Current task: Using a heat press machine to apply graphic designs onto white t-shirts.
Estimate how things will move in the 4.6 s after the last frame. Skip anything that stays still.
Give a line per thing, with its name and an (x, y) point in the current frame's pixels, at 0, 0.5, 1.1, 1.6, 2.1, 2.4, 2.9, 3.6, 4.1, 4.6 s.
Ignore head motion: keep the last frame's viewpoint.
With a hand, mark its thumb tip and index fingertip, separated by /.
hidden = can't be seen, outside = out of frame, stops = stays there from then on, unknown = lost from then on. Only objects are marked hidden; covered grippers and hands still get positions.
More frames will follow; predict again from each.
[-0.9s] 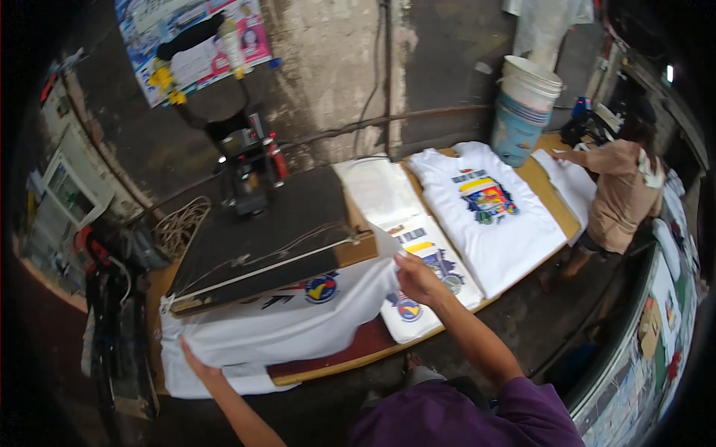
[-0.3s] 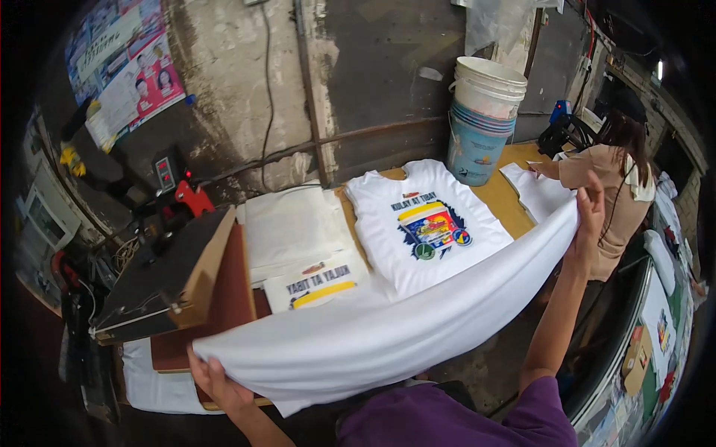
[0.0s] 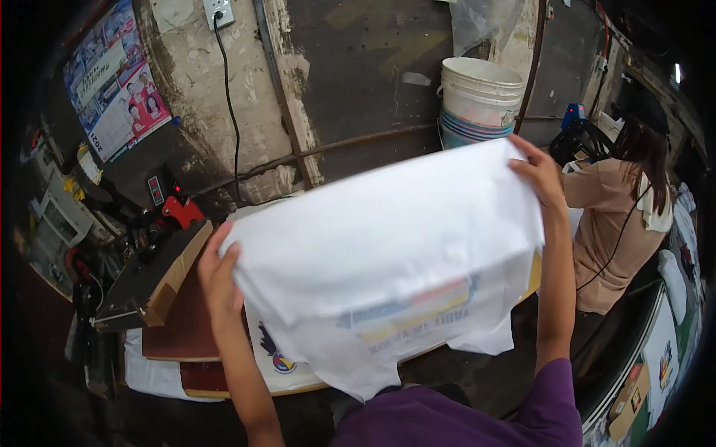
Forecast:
white t-shirt with colorful print: (389, 263) (423, 217) (417, 256) (418, 268) (414, 269) (415, 270) (418, 264) (407, 270) (411, 262) (411, 262)
left hand: (238, 250)/(229, 226) (304, 264)/(277, 233) (363, 322)/(353, 304) (360, 353)/(356, 333) (359, 365)/(356, 341) (362, 365)/(359, 341) (384, 306)/(377, 289) (389, 312)/(379, 301) (362, 264)/(349, 251) (343, 226)/(337, 212)
right hand: (512, 166)/(509, 140) (533, 178)/(530, 150) (491, 267)/(489, 253) (510, 283)/(506, 270) (511, 297)/(502, 280) (511, 294)/(502, 280) (503, 259)/(503, 251) (402, 199)/(399, 194) (403, 204)/(399, 189) (411, 200)/(416, 185)

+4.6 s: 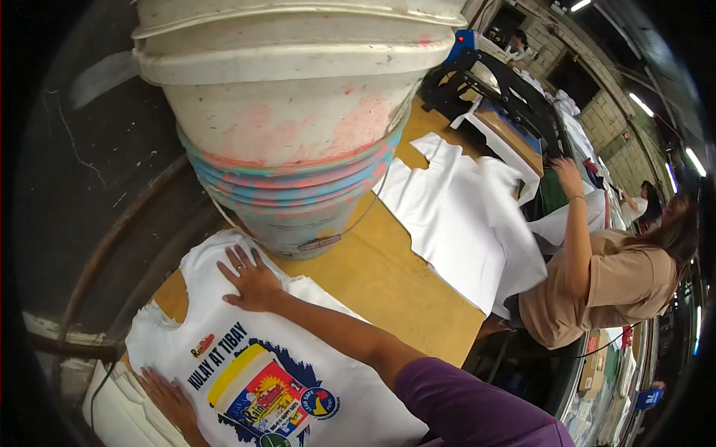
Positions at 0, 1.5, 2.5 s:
left hand: (171, 385)/(151, 371) outside outside
right hand: (227, 298)/(222, 262) (382, 396)/(372, 373) (359, 429)/(345, 410)

